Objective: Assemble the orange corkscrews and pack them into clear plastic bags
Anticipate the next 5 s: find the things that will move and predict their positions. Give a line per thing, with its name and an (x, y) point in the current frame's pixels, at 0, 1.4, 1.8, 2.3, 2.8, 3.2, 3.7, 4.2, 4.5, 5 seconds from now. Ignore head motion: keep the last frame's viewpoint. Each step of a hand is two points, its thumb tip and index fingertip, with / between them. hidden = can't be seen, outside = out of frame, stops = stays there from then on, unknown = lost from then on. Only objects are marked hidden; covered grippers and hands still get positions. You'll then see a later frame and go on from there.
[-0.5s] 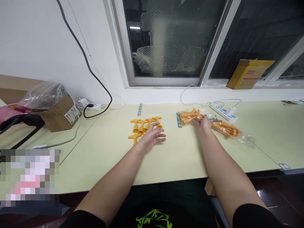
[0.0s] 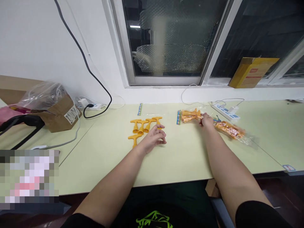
small clear bag of orange corkscrews: (191, 116) (199, 112) stops
empty clear plastic bag with colorful header: (152, 110) (152, 110) (153, 110) (165, 112) (173, 110) (148, 116) (145, 119) (152, 119) (153, 117) (158, 120)
left hand: (166, 134)/(164, 128) (152, 135)/(151, 128) (154, 138)/(154, 128) (154, 138)/(155, 128) (155, 133)/(155, 125) (155, 122)/(152, 120) (150, 121)/(144, 119) (155, 122)/(150, 119) (142, 117)/(138, 115) (148, 119)/(144, 117)
right hand: (206, 113)/(200, 114) (172, 124)/(169, 119) (165, 120)/(164, 116) (172, 123)/(172, 121) (179, 119)/(177, 120) (161, 133)/(159, 134) (167, 123)/(167, 122) (169, 125)/(168, 114) (172, 129)/(168, 116) (171, 119)/(162, 118)

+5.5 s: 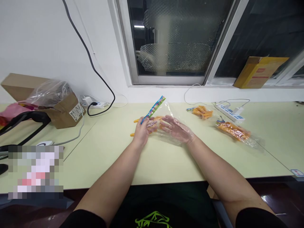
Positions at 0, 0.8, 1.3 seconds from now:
right hand: (173, 121)/(167, 117) (187, 115)/(172, 110) (186, 118)/(171, 111)

